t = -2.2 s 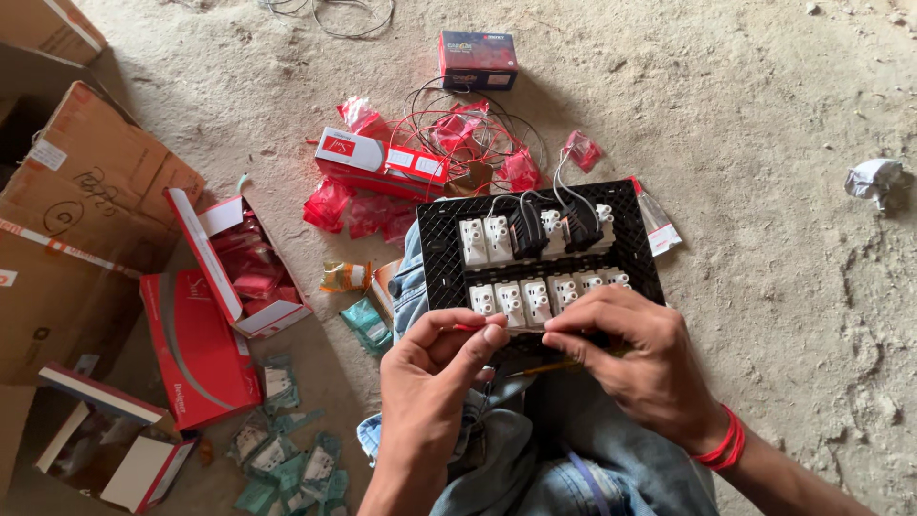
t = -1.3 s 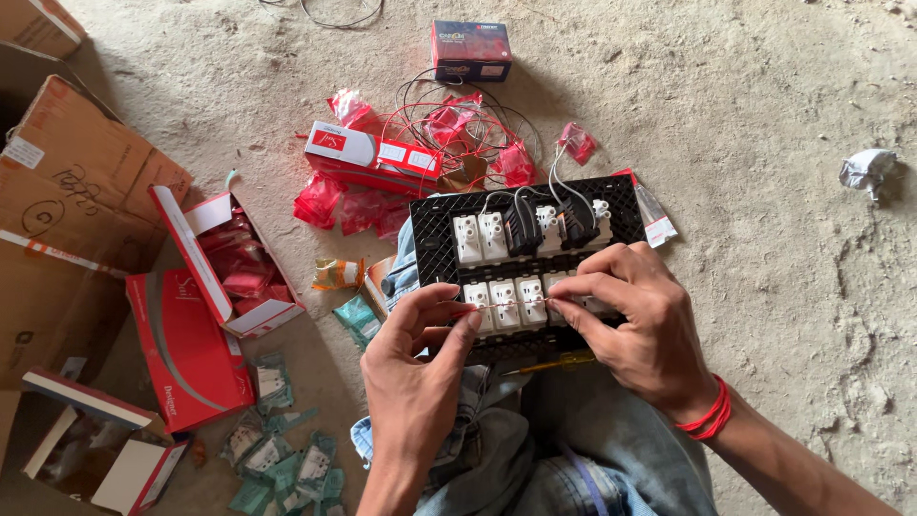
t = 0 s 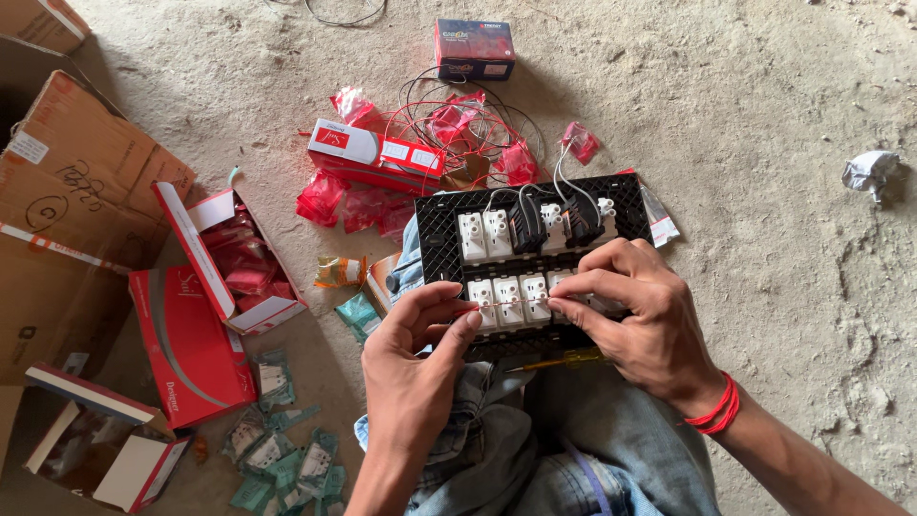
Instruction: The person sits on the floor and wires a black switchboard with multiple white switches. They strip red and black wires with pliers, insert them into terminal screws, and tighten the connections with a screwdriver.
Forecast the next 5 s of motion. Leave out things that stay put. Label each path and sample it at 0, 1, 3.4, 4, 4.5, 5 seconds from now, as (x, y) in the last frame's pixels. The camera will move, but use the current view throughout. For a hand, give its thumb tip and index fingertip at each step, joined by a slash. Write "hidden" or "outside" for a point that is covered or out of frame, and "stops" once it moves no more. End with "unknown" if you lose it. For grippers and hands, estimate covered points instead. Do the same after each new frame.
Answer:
short red-insulated copper wire: (513, 301) (478, 293) hidden hidden hidden (458, 233)
green-handled pliers: hidden (675, 331) (623, 342) (637, 339) (663, 248) (639, 203)
left hand: (474, 319)/(460, 291) (466, 282)/(475, 281) unknown
right hand: (557, 306)/(562, 287) (514, 347)/(523, 329) (624, 354)/(641, 340) (630, 354)/(634, 360) (662, 281)/(643, 268) (645, 241)/(609, 225)

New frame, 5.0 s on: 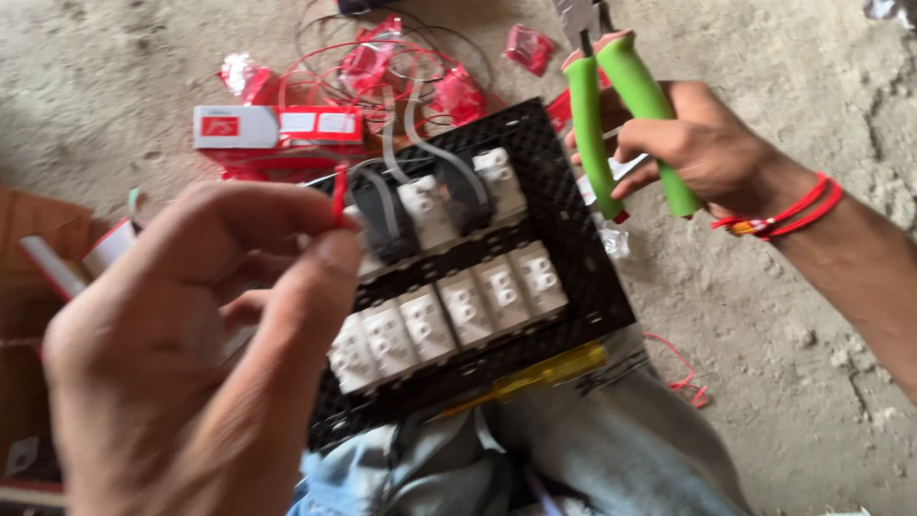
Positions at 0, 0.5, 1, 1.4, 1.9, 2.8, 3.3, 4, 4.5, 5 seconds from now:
short red-insulated copper wire: (340, 198) (302, 239) (291, 276) (318, 285) (342, 276) (408, 253) (410, 212) (467, 217) (460, 243) (455, 240)
green-handled pliers: (609, 93) (534, 67) (433, 183) (446, 205) (436, 201) (550, 171) (567, 235) (594, 264) (585, 267) (587, 270)
left hand: (341, 243)/(341, 222) (299, 280)/(305, 274) (285, 316)/(294, 308) (309, 319)/(321, 309) (329, 319)/(328, 298) (396, 278)/(390, 264) (406, 242)/(400, 236) (469, 223)/(462, 206) (485, 236)/(473, 222) (475, 226)/(463, 228)
right hand: (623, 139)/(578, 131) (587, 138)/(580, 95) (525, 225)/(461, 118) (528, 261)/(473, 152) (533, 253)/(487, 148) (623, 257)/(574, 177) (629, 327)/(596, 270) (659, 362)/(621, 269) (653, 366)/(611, 276) (651, 364)/(603, 273)

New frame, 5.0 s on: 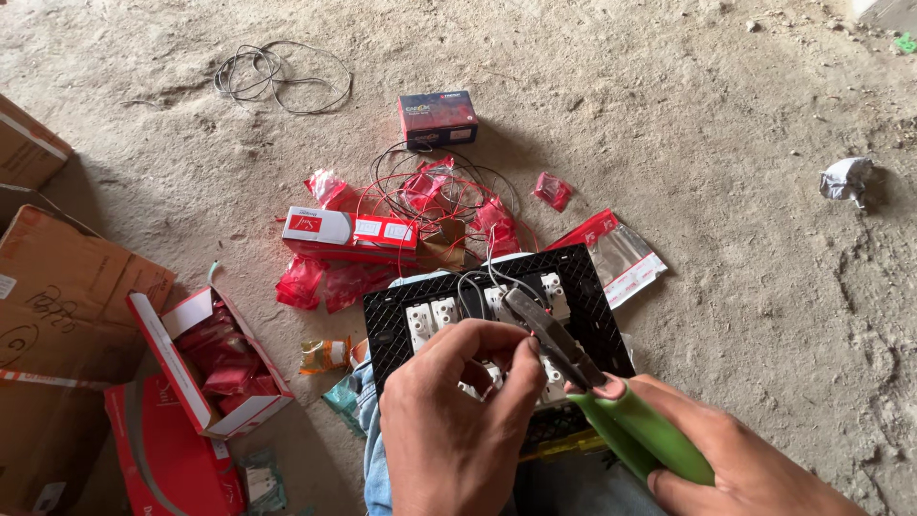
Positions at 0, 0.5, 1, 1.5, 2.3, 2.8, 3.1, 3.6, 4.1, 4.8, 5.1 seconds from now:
short red-insulated copper wire: (516, 353) (514, 347) (546, 340) (581, 333) (489, 337) (480, 348) (468, 348) (437, 339) (438, 334) (442, 364) (428, 379)
green-handled pliers: (599, 387) (611, 371) (640, 388) (662, 375) (655, 293) (621, 267) (611, 245) (652, 288) (648, 292) (616, 330) (605, 343)
left hand: (532, 345)/(521, 345) (534, 332)/(524, 325) (569, 342)/(561, 333) (580, 339)/(577, 335) (482, 347)/(483, 341) (452, 344)/(445, 341) (430, 352)/(424, 347) (401, 356)/(398, 353) (397, 358)/(395, 351) (396, 393)/(387, 387) (375, 403)/(364, 404)
right hand: (655, 478)/(613, 391) (641, 455)/(610, 399) (637, 449)/(649, 436) (692, 474)/(640, 417) (653, 323)/(662, 315) (622, 306)/(625, 269) (617, 300)/(633, 272) (651, 336)/(662, 301) (638, 323)/(645, 295) (577, 322)/(583, 325) (586, 313)/(593, 317)

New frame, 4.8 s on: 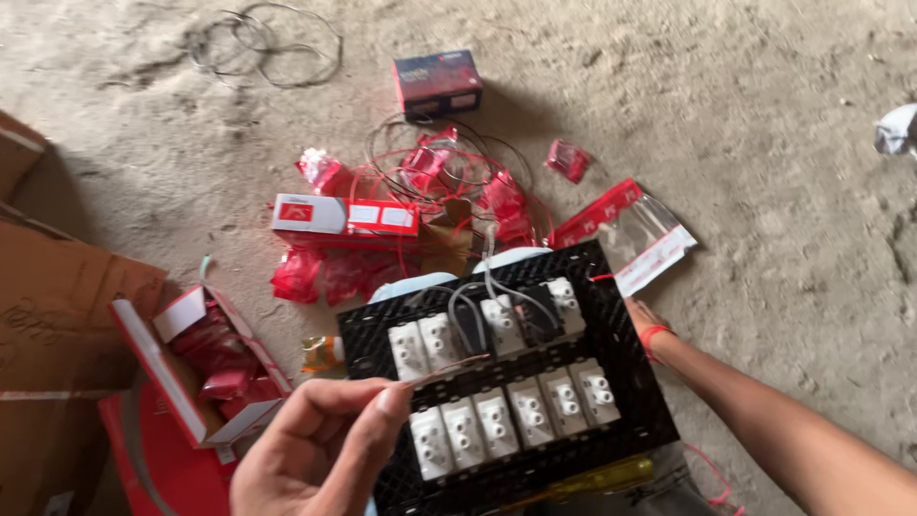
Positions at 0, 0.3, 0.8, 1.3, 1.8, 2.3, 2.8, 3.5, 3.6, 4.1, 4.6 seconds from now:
short red-insulated copper wire: (441, 373) (429, 384) (443, 380) (471, 396) (447, 410) (463, 417) (399, 423) (445, 416) (442, 417) (461, 419) (455, 418)
green-handled pliers: (639, 313) (627, 325) (610, 342) hidden hidden hidden hidden hidden hidden hidden hidden
left hand: (390, 409)/(381, 400) (370, 414)/(359, 415) (383, 408)/(371, 407) (430, 425)/(424, 404) (426, 413)/(402, 378) (438, 428)/(442, 401) (376, 438)/(378, 421) (420, 438)/(417, 421) (422, 442)/(415, 423) (434, 445)/(430, 424) (447, 448)/(429, 398)
right hand: (596, 301)/(601, 303) (605, 291)/(613, 294) (614, 307)/(616, 296) (580, 382)/(567, 361) (484, 442)/(478, 419) (490, 444)/(474, 417) (497, 415)/(491, 394) (521, 404)/(506, 383) (523, 407)/(507, 385) (526, 410)/(509, 387) (536, 414)/(523, 390)

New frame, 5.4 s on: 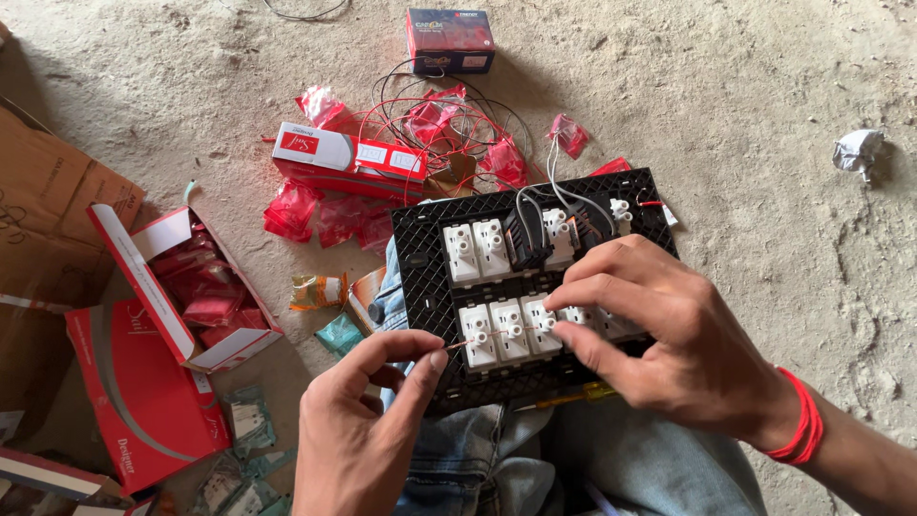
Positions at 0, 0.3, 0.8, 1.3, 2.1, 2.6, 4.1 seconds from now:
short red-insulated copper wire: (480, 340) (485, 339) (489, 335) (498, 334) (511, 334) stops
left hand: (438, 355)/(435, 344) (443, 363)/(442, 346) (442, 359)/(440, 336) (455, 355)/(452, 331) (458, 355)/(454, 332) (461, 362)/(455, 337) (459, 355)/(453, 341)
right hand: (566, 331)/(559, 305) (545, 340)/(541, 310) (534, 334)/(541, 318) (543, 344)/(537, 309) (572, 341)/(571, 311) stops

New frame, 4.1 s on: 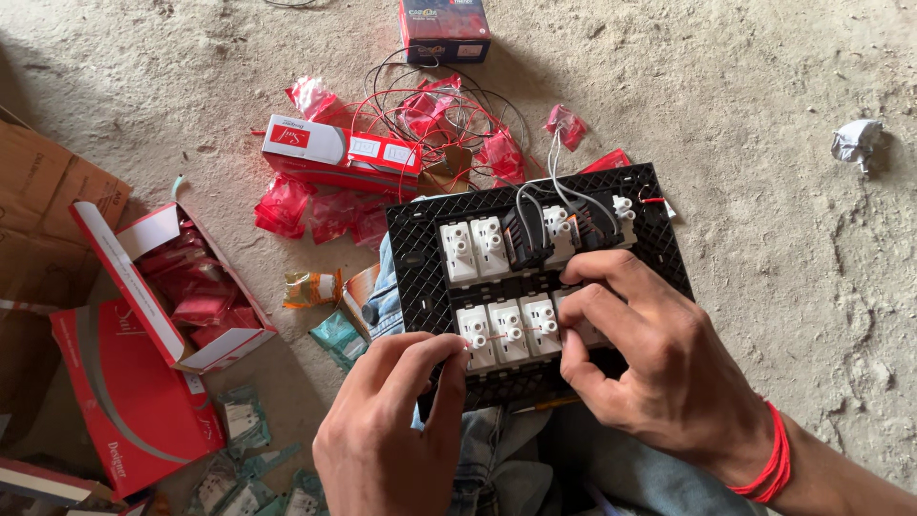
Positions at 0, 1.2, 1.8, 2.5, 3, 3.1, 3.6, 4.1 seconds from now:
yellow screwdriver: (553, 403) (553, 403) (553, 403) (553, 403) (553, 403) (553, 403) (641, 378) (604, 319)
left hand: (456, 354)/(450, 340) (461, 353)/(456, 333) (461, 354)/(456, 342) (462, 354)/(453, 342) (462, 369)/(446, 333) (464, 370)/(446, 331) (480, 362)/(458, 328) (477, 352)/(461, 333)
right hand: (571, 337)/(572, 311) (571, 343)/(568, 310) (571, 339)/(571, 312) (569, 336)/(568, 309) (651, 387)/(638, 377) (630, 417)/(630, 398) (659, 409)/(647, 364) (643, 336)/(634, 301)

